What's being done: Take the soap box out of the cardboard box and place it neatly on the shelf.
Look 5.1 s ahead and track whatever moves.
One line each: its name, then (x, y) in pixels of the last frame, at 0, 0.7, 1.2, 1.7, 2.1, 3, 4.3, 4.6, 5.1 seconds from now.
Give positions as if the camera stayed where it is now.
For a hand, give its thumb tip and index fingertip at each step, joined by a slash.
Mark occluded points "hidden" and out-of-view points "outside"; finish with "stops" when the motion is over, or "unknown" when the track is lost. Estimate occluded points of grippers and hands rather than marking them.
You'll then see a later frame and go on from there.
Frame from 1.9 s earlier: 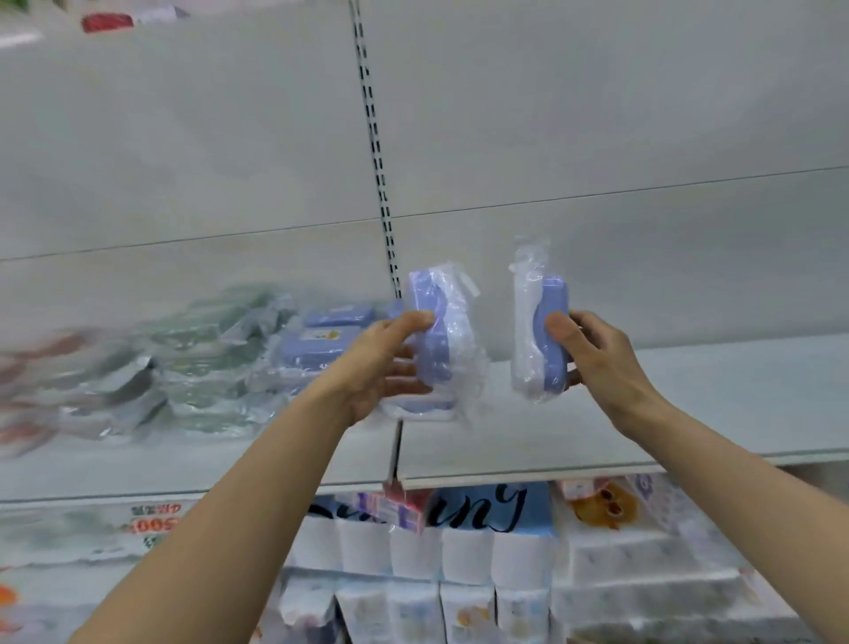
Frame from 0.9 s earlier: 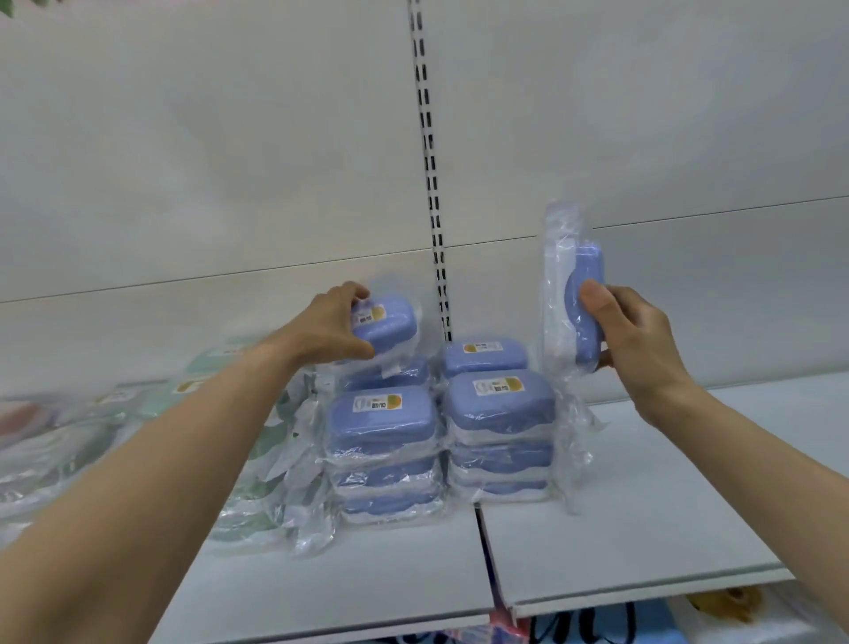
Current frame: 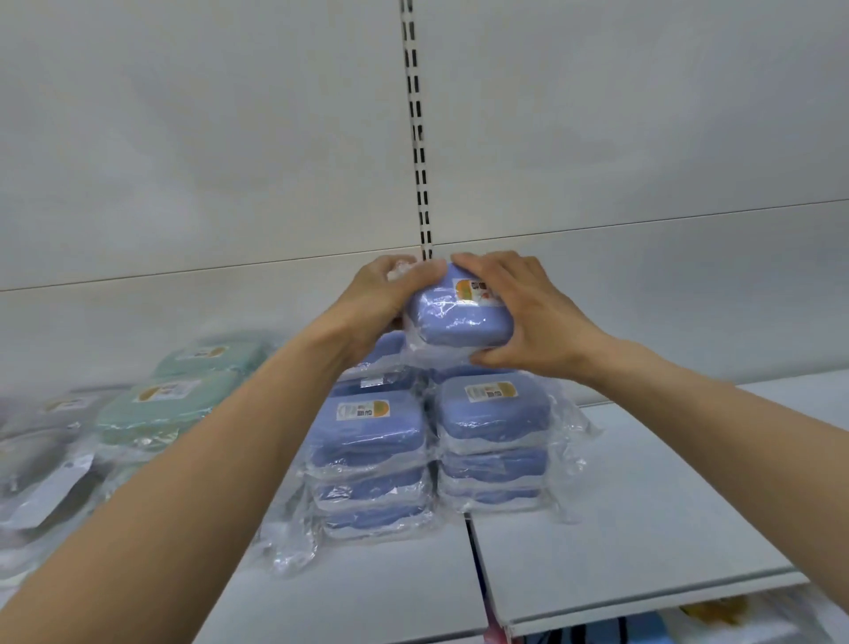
blue soap box in plastic wrap: (460, 311) (462, 337) stops
blue soap box in plastic wrap: hidden hidden outside outside outside outside outside (436, 423) (381, 390)
blue soap box in plastic wrap: hidden hidden hidden hidden hidden outside outside (590, 372) (480, 373)
left hand: (447, 266)/(425, 264) (406, 344)/(377, 295) outside outside outside outside outside/(648, 509) (419, 473)/(382, 383) (372, 401)/(380, 359)
right hand: (475, 354)/(462, 253) (466, 343)/(470, 286) outside outside outside outside outside/(840, 444) (619, 428)/(591, 338) (486, 388)/(473, 349)

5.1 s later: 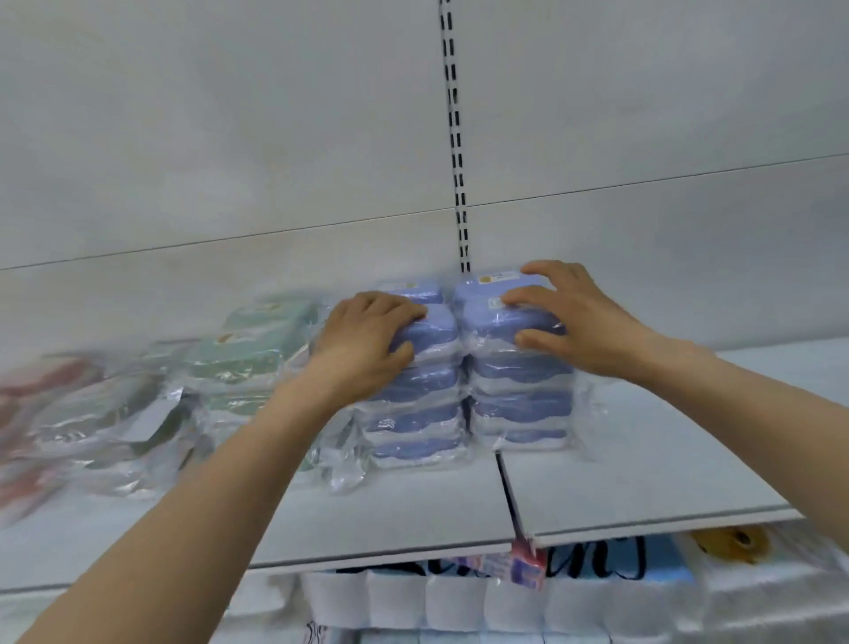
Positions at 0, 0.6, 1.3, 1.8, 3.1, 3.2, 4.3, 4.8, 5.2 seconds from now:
blue soap box in plastic wrap: (422, 331) (412, 336) (404, 323) (410, 323) (410, 337) stops
left hand: (413, 343)/(419, 310) (412, 417)/(406, 315) (421, 324)/(373, 273) (428, 320)/(385, 286) (505, 380)/(498, 286) (506, 380)/(498, 288) (510, 395)/(495, 287) (512, 393)/(500, 282) (383, 357)/(337, 316)
right hand: (516, 334)/(504, 300) (516, 408)/(503, 301) (517, 313)/(544, 257) (513, 305)/(527, 271) (540, 457)/(552, 428) (541, 452)/(551, 427) (553, 414)/(558, 383) (530, 394)/(567, 288) (524, 380)/(525, 301)

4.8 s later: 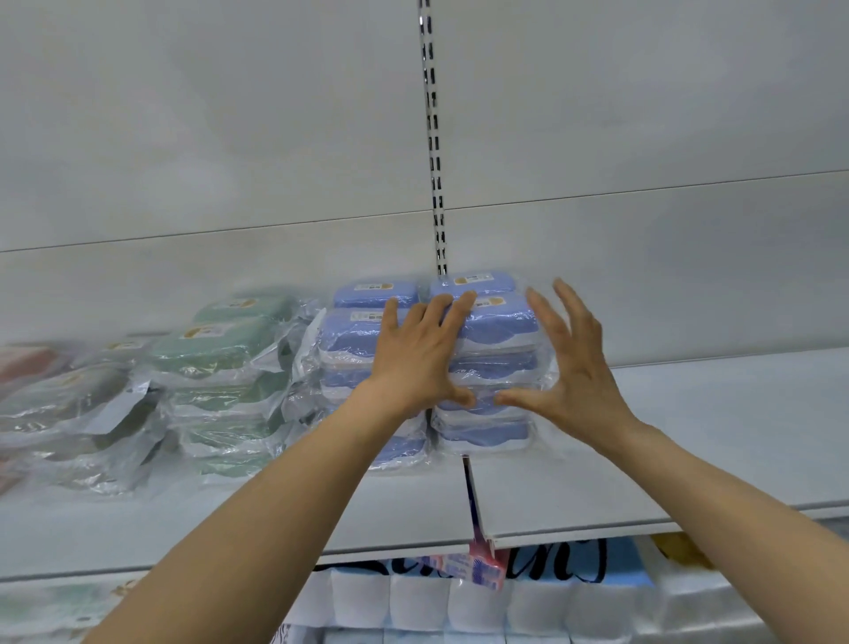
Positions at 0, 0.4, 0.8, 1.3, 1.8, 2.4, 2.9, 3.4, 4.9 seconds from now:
blue soap box in plastic wrap: (354, 333) (354, 333) (354, 333) (354, 333) (354, 333) (375, 326) (371, 334) stops
left hand: (479, 396)/(471, 285) (348, 356)/(305, 314) (381, 435)/(317, 399) (398, 423)/(330, 382) (389, 341)/(353, 295) (396, 345)/(350, 281) (404, 397)/(373, 320) (399, 455)/(382, 347) (249, 315)/(231, 276)
right hand: (495, 397)/(533, 294) (492, 384)/(495, 305) (491, 397)/(522, 295) (500, 395)/(508, 300) (493, 324)/(491, 299) (483, 330)/(500, 279) (474, 359)/(472, 300) (490, 432)/(463, 335) (368, 364)/(374, 306)

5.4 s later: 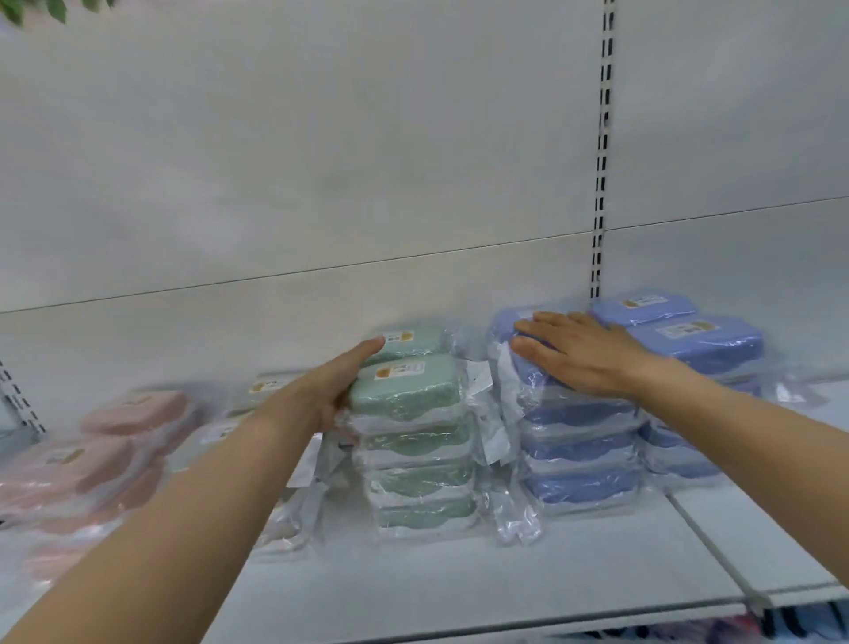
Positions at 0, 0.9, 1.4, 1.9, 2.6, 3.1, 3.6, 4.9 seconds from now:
stack of green soap boxes: (415, 432) (453, 431) (456, 433) (452, 424) stops
stack of grey soap boxes: (259, 458) (259, 458) (259, 458) (259, 458) (259, 458) (248, 470) (328, 458) (332, 458)
left hand: (398, 338)/(398, 374) (430, 326)/(426, 303) (493, 426)/(486, 355) (464, 507)/(441, 364) (247, 379)/(220, 356) (264, 397)/(265, 430) (322, 385)/(328, 419) (246, 404)/(263, 404)
right hand: (517, 340)/(512, 325) (519, 342)/(515, 339) (518, 343)/(515, 331) (503, 456)/(483, 357) (352, 399)/(371, 364) (277, 455)/(260, 460) (328, 380)/(349, 339) (359, 365)/(386, 333)

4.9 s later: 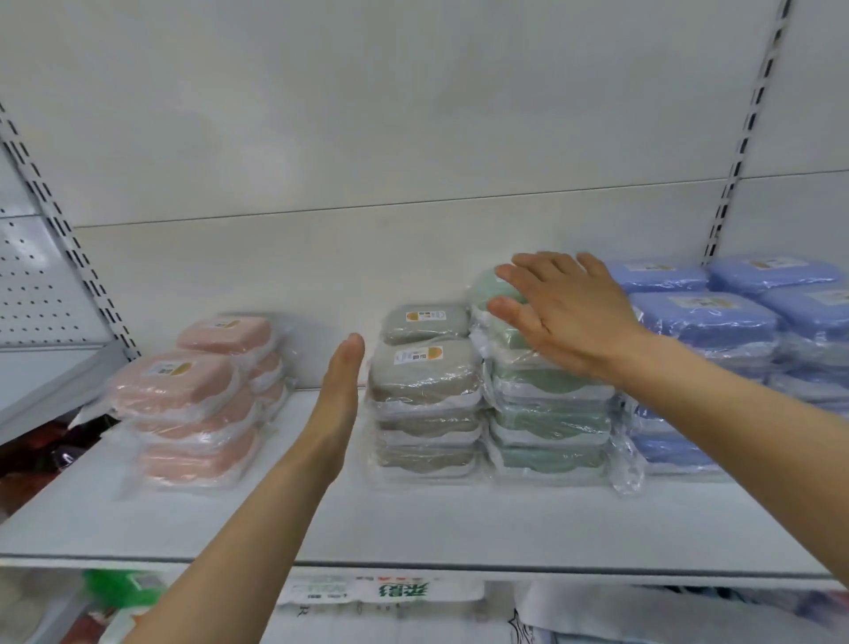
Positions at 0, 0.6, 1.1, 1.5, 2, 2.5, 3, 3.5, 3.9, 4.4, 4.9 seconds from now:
stack of pink soap boxes: (196, 402) (196, 402) (196, 402) (171, 406) (239, 403) (327, 401) (329, 399) (315, 402) (321, 396) stops
left hand: (352, 333)/(355, 337) (394, 354)/(376, 356) (163, 346)/(157, 304) (195, 333)/(188, 315) (261, 340)/(245, 319) (317, 334)/(294, 316) (320, 326)/(301, 315) (257, 367)/(287, 391) (255, 399)/(218, 360) (320, 471)/(310, 377) (321, 466)/(312, 380)
right hand: (488, 301)/(494, 273) (441, 404)/(444, 360) (267, 392)/(307, 363) (193, 470)/(173, 402) (249, 415)/(234, 385) (339, 420)/(350, 308) (383, 431)/(392, 335) (436, 504)/(411, 368) (436, 487)/(406, 365) (436, 487)/(415, 371) (424, 459)/(414, 369)

